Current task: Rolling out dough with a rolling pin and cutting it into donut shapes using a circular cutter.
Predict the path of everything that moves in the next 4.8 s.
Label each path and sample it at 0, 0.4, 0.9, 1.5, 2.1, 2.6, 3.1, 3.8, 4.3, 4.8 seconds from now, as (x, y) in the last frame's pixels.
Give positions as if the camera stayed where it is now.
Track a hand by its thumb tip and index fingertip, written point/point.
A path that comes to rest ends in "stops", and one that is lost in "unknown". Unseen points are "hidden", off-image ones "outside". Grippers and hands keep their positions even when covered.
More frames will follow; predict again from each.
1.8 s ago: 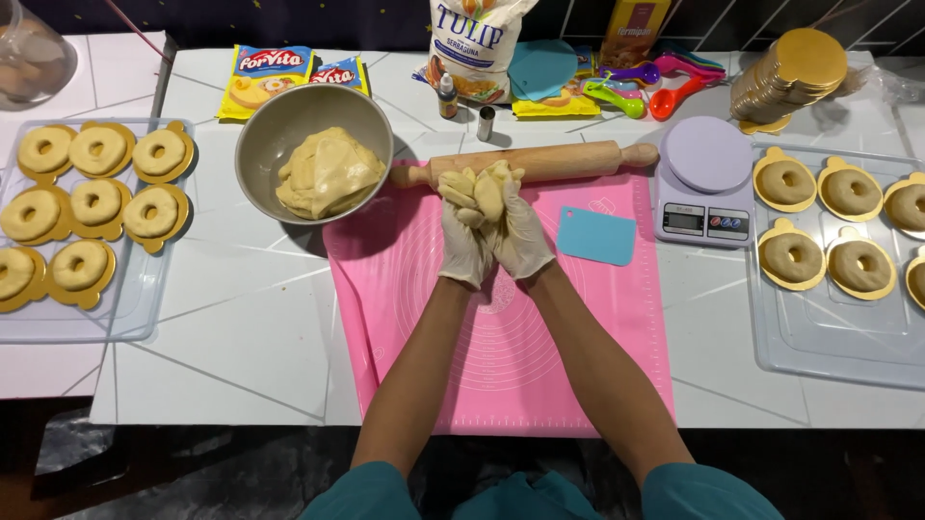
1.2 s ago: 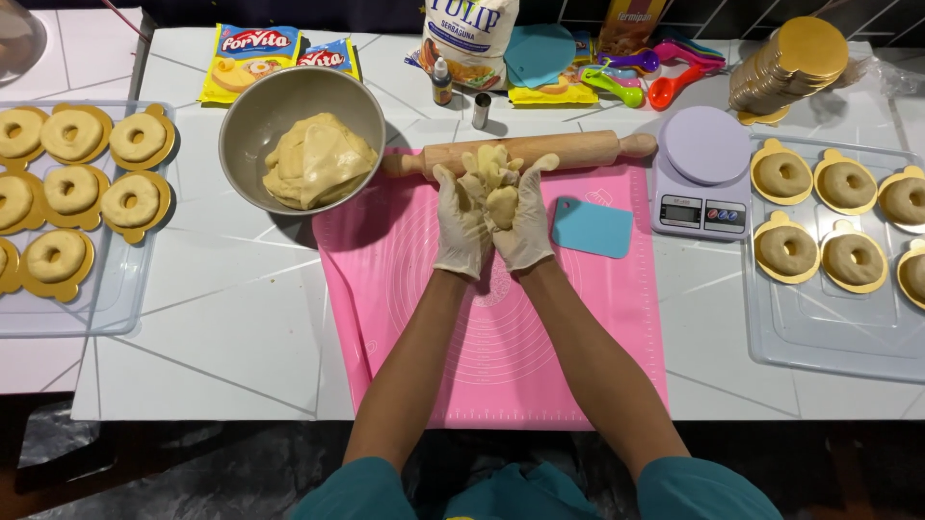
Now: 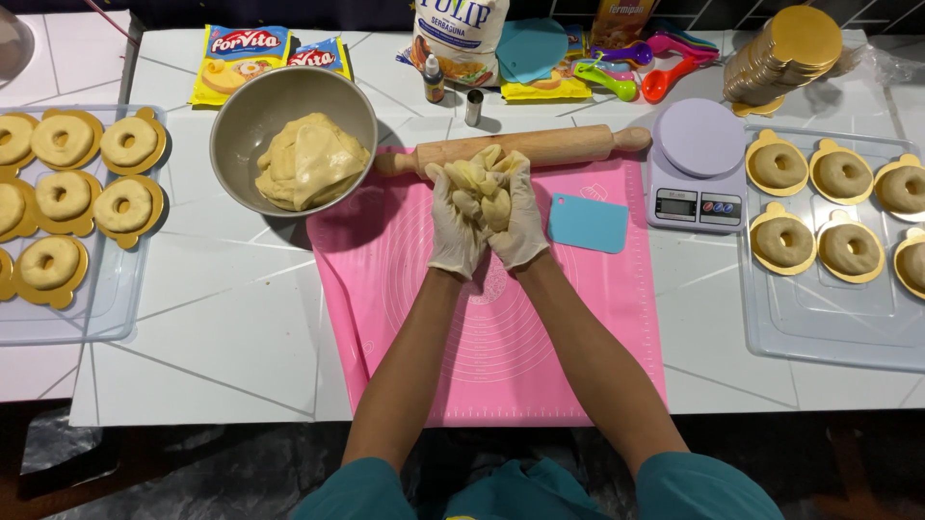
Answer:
small dough ball: (494, 209) (489, 198) (497, 205) (496, 236) (488, 202) (485, 232) (492, 205) (463, 194) (488, 196) (484, 197)
left hand: (432, 163)/(492, 149) (430, 168)/(493, 155) (432, 170)/(492, 157) (432, 162)/(487, 150) (440, 162)/(489, 152) (432, 155)/(493, 152) (426, 161)/(489, 159) (428, 161)/(479, 145) (426, 158)/(480, 150) (434, 144)/(489, 148)
right hand: (522, 150)/(489, 167) (520, 145)/(491, 155) (509, 165)/(499, 165) (528, 130)/(487, 150) (501, 142)/(474, 145) (478, 162)/(466, 157) (512, 154)/(493, 155) (470, 162)/(459, 151) (497, 156)/(483, 156) (488, 156)/(477, 176)

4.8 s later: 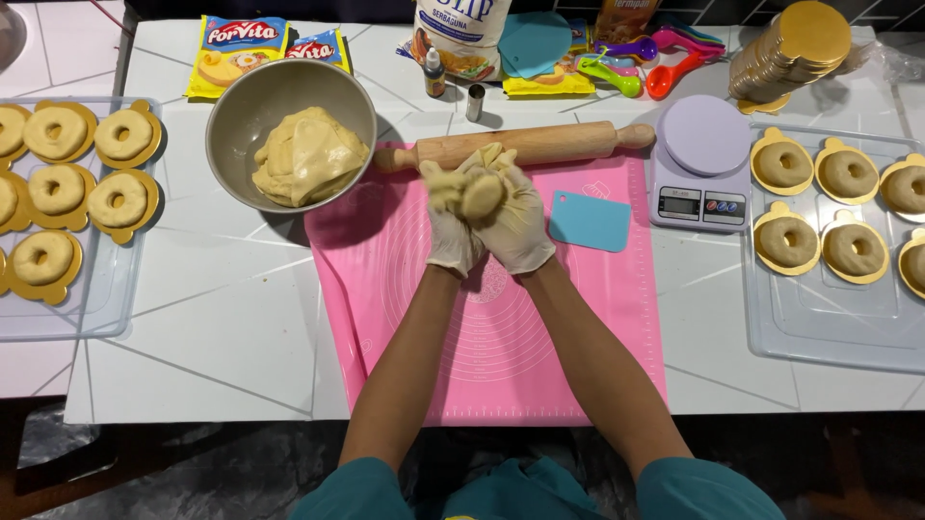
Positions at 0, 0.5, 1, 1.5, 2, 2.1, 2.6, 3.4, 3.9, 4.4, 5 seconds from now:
small dough ball: (483, 196) (491, 193) (502, 196) (494, 227) (499, 206) (492, 210) (476, 191) (488, 201) (484, 200) (492, 225) (494, 220)
left hand: (433, 142)/(489, 147) (432, 148)/(485, 146) (430, 155)/(479, 145) (425, 158)/(492, 146) (431, 159)/(496, 145) (431, 159)/(494, 145) (436, 140)/(474, 168) (429, 152)/(485, 146) (429, 148)/(474, 148) (432, 147)/(488, 140) (432, 150)/(475, 148)
right hand: (487, 155)/(477, 175) (508, 180)/(496, 172) (526, 159)/(510, 155) (551, 160)/(517, 217) (504, 153)/(488, 145) (489, 157)/(484, 138) (518, 156)/(486, 146) (525, 152)/(490, 158) (528, 153)/(493, 159) (527, 148)/(495, 153) (538, 144)/(505, 148)

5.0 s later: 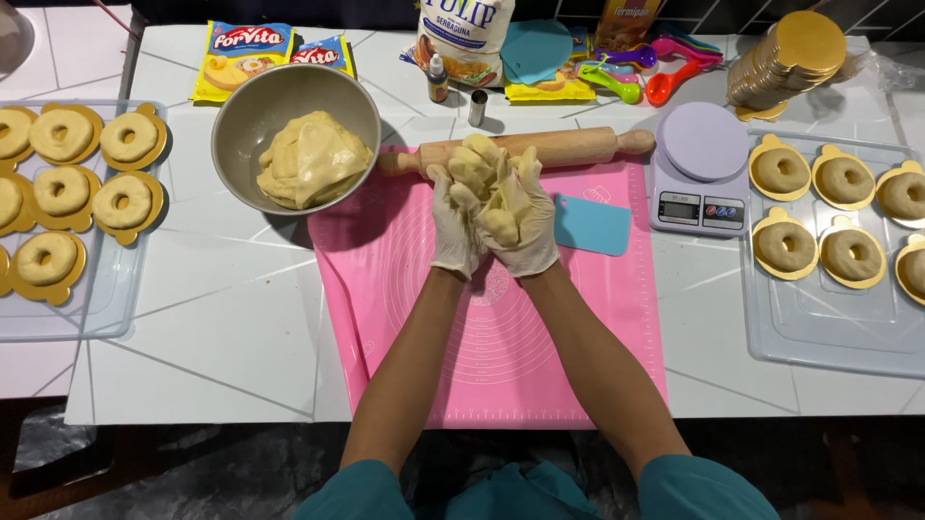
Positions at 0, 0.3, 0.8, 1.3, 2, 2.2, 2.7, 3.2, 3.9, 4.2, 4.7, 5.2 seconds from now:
small dough ball: (499, 222) (498, 224) (523, 202) (498, 192) (496, 207) (510, 197) (490, 199) (511, 201) (511, 191) (494, 195) (469, 188) (456, 192)
left hand: (438, 153)/(480, 152) (459, 146)/(501, 146) (448, 167)/(491, 133) (414, 162)/(481, 139) (421, 159)/(485, 142) (414, 156)/(489, 139) (423, 156)/(481, 143) (476, 163)/(504, 131) (433, 164)/(478, 136) (428, 162)/(484, 137) (412, 166)/(468, 137) (399, 164)/(457, 134)
right hand: (543, 148)/(510, 152) (538, 147)/(505, 151) (553, 149)/(526, 155) (552, 147)/(510, 154) (551, 158)/(525, 209) (538, 156)/(507, 172) (528, 151)/(500, 149) (534, 151)/(511, 147) (532, 149)/(490, 132) (559, 164)/(499, 128) (590, 161)/(529, 114) (621, 163)/(479, 127)

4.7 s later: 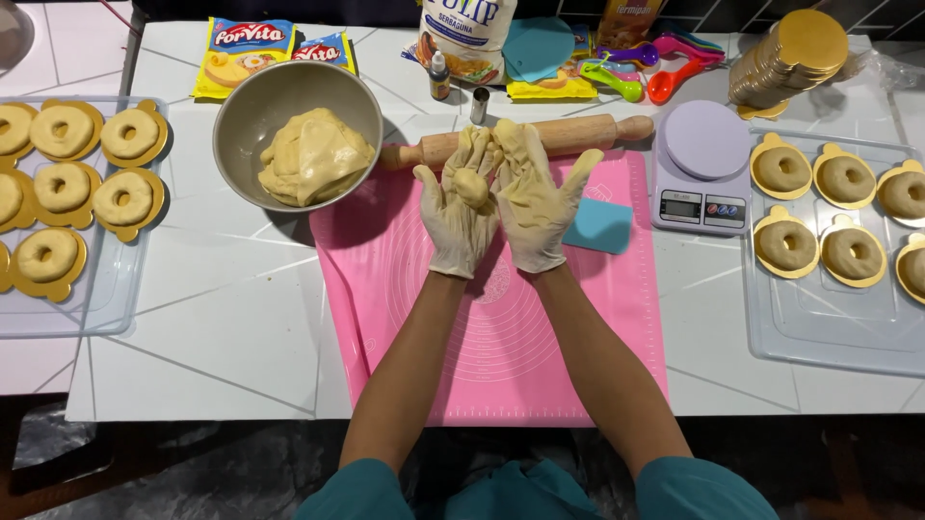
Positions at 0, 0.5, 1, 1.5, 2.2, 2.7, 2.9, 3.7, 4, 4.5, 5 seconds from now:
small dough ball: (470, 188) (457, 192) (457, 191) (506, 189) (515, 179) (498, 183) (514, 205) (477, 199) (509, 206) (509, 170) (514, 198)
left hand: (413, 166)/(469, 137) (400, 164)/(458, 134) (407, 166)/(454, 137) (429, 181)/(451, 135) (467, 170)/(451, 140) (453, 159)/(442, 147) (458, 173)/(448, 166) (439, 158)/(475, 130) (452, 189)/(440, 170) (443, 188)/(437, 185) (446, 187)/(438, 185)
right hand: (591, 161)/(530, 114) (622, 164)/(481, 127) (592, 150)/(531, 165) (572, 144)/(483, 123) (543, 147)/(513, 141) (529, 153)/(501, 132) (551, 150)/(493, 146) (568, 156)/(507, 140) (537, 157)/(490, 152) (531, 144)/(502, 135) (531, 153)/(514, 136)

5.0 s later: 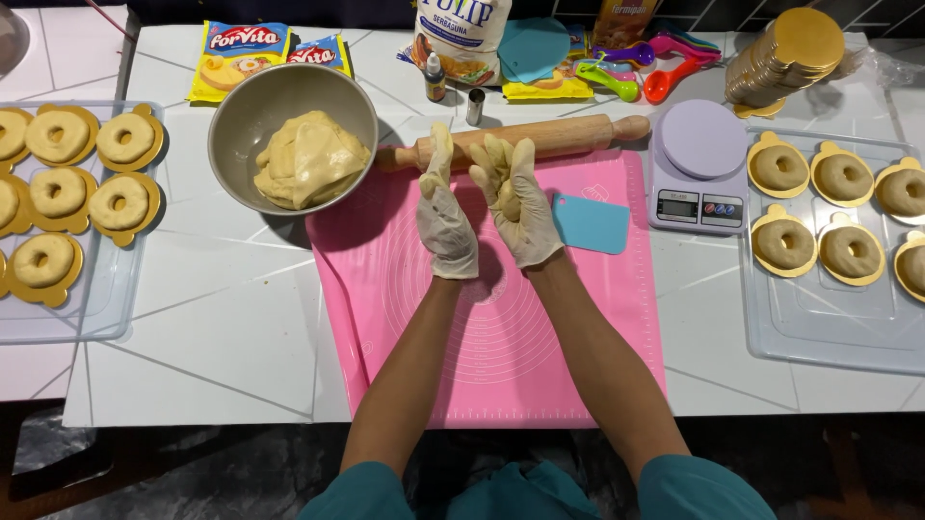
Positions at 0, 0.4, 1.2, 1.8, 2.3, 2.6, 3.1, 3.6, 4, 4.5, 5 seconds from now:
small dough ball: (509, 199) (501, 171) (496, 171) (509, 202) (515, 208) (496, 191) (511, 211) (519, 190) (516, 214) (512, 202) (516, 182)
left hand: (440, 189)/(433, 187) (437, 168)/(425, 161) (440, 179)/(427, 169) (440, 170)/(428, 158) (446, 192)/(434, 176) (444, 184)/(431, 170) (445, 187)/(433, 172) (446, 187)/(433, 174) (447, 187)/(433, 173) (451, 167)/(438, 144) (446, 178)/(435, 159)
right hand: (525, 154)/(508, 136) (523, 150)/(493, 141) (508, 157)/(499, 128) (532, 143)/(525, 179) (533, 152)/(522, 179) (519, 154)/(504, 157) (529, 156)/(517, 187) (546, 151)/(493, 162) (528, 152)/(529, 195) (543, 152)/(518, 177) (541, 150)/(487, 149)

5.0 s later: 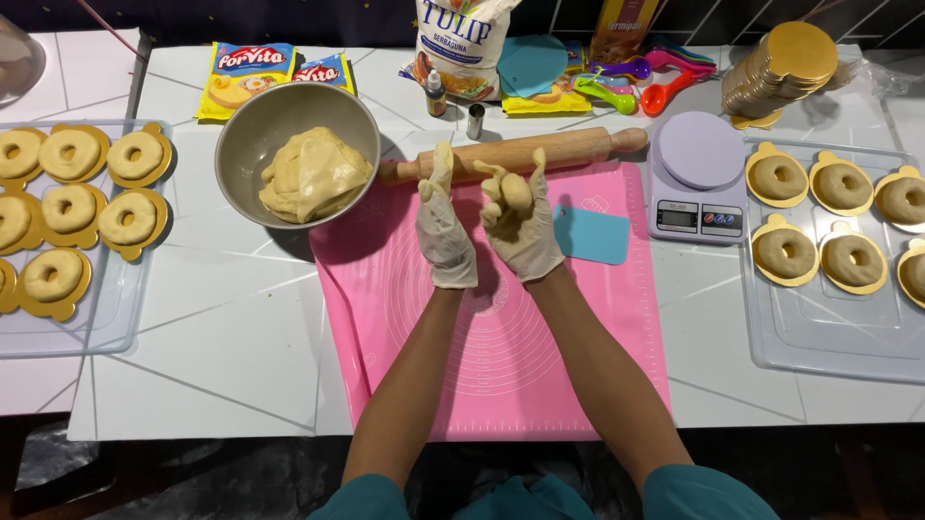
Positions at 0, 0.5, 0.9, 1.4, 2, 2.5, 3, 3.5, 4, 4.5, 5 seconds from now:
small dough ball: (516, 192) (514, 216) (520, 215) (521, 203) (518, 202) (504, 202) (507, 215) (513, 215) (514, 223) (517, 207) (493, 186)
right hand: (539, 161)/(486, 160) (538, 161)/(511, 192) (528, 164)/(523, 189) (531, 169)/(498, 173) (539, 168)/(510, 170) (528, 163)/(508, 171) (526, 167)/(511, 188) (541, 169)/(502, 165) (531, 171)/(521, 192) (544, 167)/(510, 180) (515, 172)/(493, 161)

